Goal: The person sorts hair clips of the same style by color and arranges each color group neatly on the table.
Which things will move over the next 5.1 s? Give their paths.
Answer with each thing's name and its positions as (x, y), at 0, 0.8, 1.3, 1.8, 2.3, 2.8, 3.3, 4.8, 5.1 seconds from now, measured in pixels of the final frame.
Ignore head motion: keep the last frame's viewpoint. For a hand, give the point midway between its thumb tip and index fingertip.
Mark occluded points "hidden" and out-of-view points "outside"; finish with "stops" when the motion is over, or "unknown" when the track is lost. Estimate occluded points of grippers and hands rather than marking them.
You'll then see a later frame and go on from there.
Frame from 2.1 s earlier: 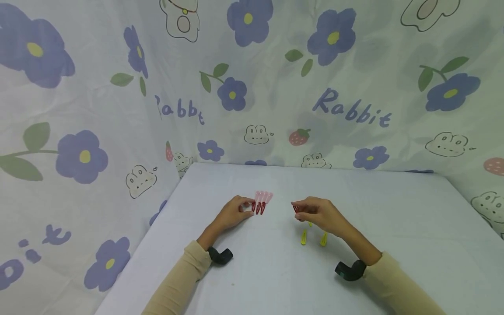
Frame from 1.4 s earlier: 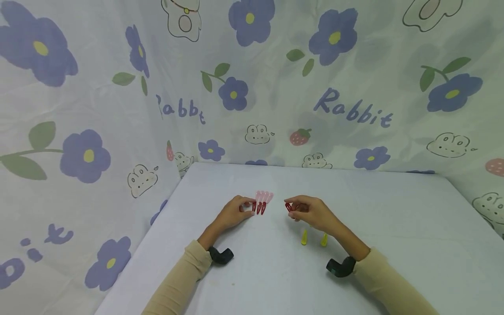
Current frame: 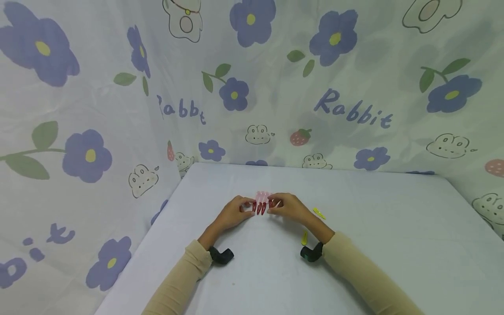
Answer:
left hand: (250, 209) (250, 209) (250, 209) (250, 209) (250, 209) (250, 209) (250, 209) (253, 202) (273, 203)
right hand: (263, 207) (263, 213) (264, 212) (262, 212) (262, 211) (262, 211) (262, 211) (318, 205) (317, 208)

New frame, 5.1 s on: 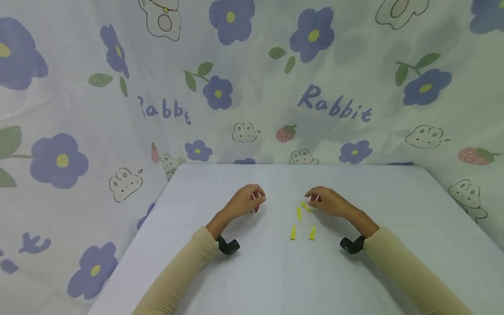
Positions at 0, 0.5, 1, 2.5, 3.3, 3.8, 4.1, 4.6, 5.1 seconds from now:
yellow hair clip: (299, 214) (299, 214) (300, 213) (283, 199) (257, 194) (242, 198) (240, 203) (239, 209) (239, 217)
yellow hair clip: (306, 207) (305, 205) (304, 204) (304, 203) (294, 199) (285, 200) (276, 202) (265, 204) (254, 213)
left hand: (261, 200) (290, 205) (297, 213) (285, 197) (256, 196) (240, 199) (237, 205) (237, 211) (237, 219)
right hand: (305, 202) (298, 207) (300, 208) (298, 199) (289, 197) (279, 201) (270, 202) (259, 206) (247, 215)

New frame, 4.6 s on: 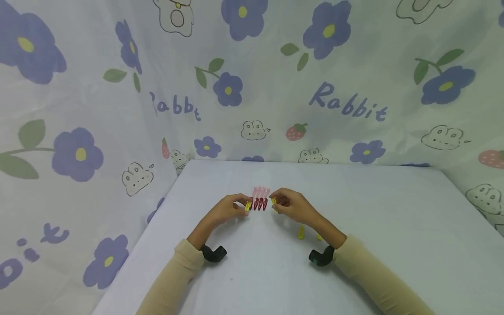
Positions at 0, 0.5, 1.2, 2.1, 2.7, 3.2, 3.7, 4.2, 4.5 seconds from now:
yellow hair clip: (274, 203) (262, 212) (258, 215) (256, 215) stops
right hand: (267, 204) (256, 213) (253, 220) (251, 220) (249, 217) stops

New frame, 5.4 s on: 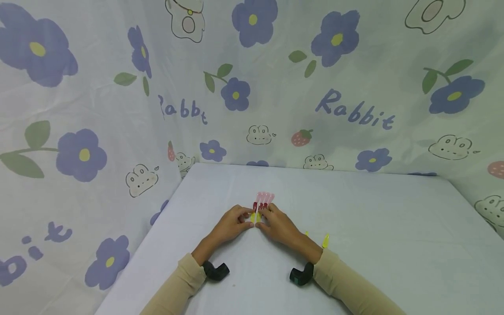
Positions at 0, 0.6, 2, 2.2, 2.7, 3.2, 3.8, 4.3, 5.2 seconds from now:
right hand: (253, 221) (253, 221) (272, 213) (286, 222) (302, 233) (300, 244) (299, 247) (302, 247) (299, 234)

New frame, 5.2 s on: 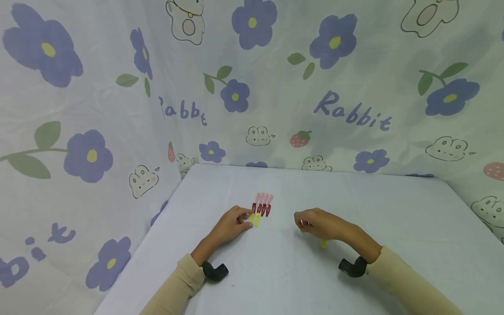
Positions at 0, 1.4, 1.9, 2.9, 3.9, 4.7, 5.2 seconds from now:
yellow hair clip: hidden (293, 221) (287, 217) (280, 219) (263, 219) stops
right hand: (297, 234) (287, 227) (281, 222) (274, 223) (257, 225) stops

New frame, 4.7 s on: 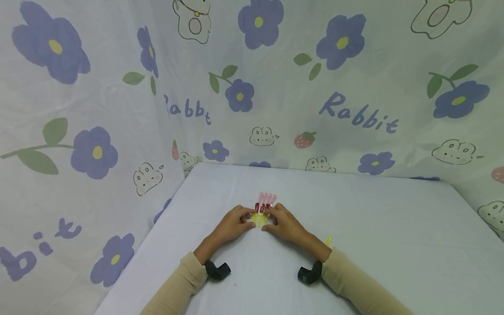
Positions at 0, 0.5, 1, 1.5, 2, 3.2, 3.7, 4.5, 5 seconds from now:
right hand: (259, 225) (258, 223) (258, 223) (258, 223) (258, 221) (294, 225) (312, 235) (321, 249) (323, 249)

